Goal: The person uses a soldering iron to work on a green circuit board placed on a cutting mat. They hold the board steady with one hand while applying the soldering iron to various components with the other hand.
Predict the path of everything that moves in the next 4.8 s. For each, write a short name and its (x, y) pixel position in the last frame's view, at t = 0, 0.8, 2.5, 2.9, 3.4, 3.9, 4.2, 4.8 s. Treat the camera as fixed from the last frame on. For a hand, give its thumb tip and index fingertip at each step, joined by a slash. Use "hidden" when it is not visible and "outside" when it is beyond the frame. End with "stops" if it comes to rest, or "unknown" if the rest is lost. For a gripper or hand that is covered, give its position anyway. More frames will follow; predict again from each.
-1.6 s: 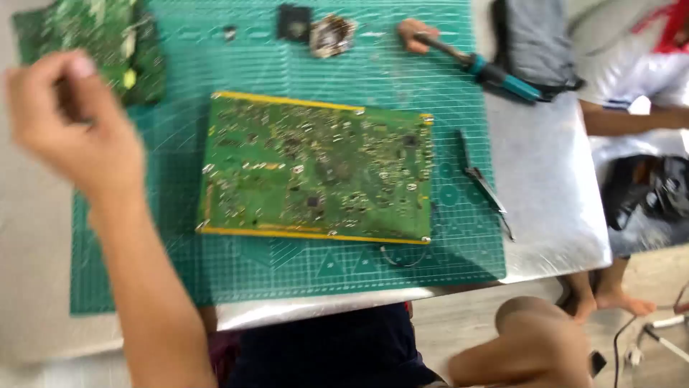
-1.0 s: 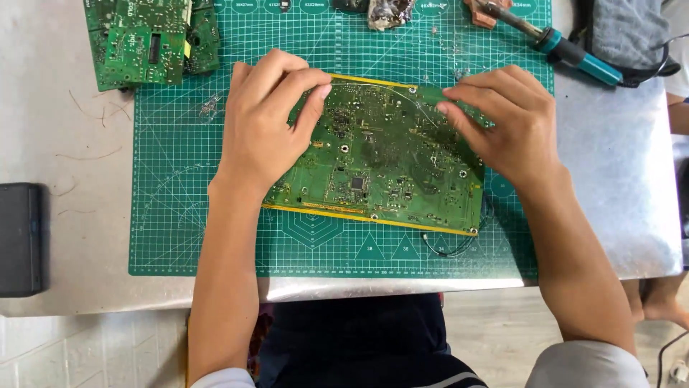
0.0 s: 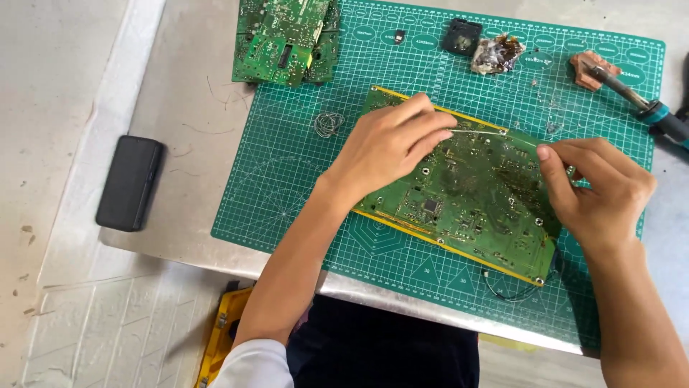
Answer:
teal and black soldering iron: (652, 112) (652, 112) (652, 112) (652, 112) (652, 112) (652, 112) (661, 112) (681, 122)
coil of silver solder wire: (327, 125) hidden (209, 103) stops
left hand: (444, 132)/(452, 125) (443, 126)/(436, 136) (285, 76)/(286, 92) (305, 78)/(310, 79) (335, 96)/(343, 87) (322, 89)/(333, 81) (328, 81)/(338, 77) (333, 77)/(343, 76)
right hand: (544, 146)/(547, 155) (556, 148)/(555, 153) (667, 154)/(643, 131) unknown

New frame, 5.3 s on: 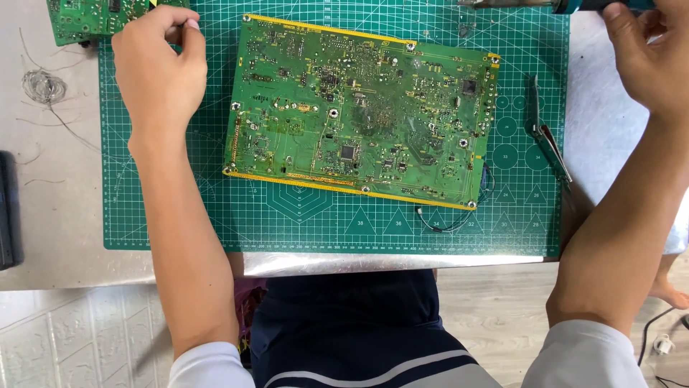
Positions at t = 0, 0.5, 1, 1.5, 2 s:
teal and black soldering iron: (568, 4) (567, 7) (565, 30) (542, 62) (546, 67)
left hand: (189, 25)/(201, 21) (189, 25)/(202, 28) (191, 27)/(204, 29) (195, 29)/(202, 40) (199, 36)/(205, 37)
right hand: (607, 10)/outside (606, 10)/outside (613, 23)/(609, 7) (585, 48)/(580, 33) (592, 53)/(583, 39)

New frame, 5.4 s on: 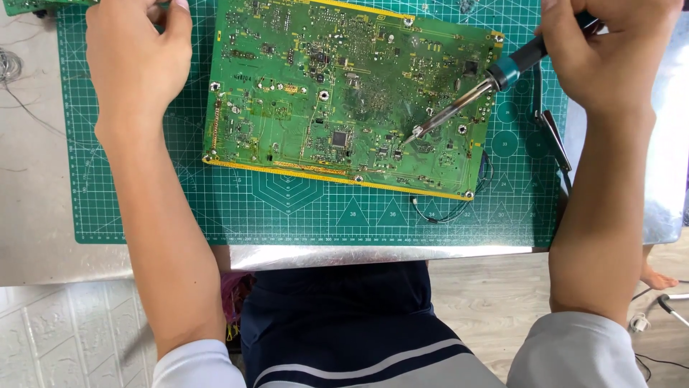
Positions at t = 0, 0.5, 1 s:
left hand: (174, 6)/(176, 9) (172, 7)/(169, 24) (171, 7)/(169, 23)
right hand: outside/(578, 44) outside/(572, 39) outside/(553, 32)

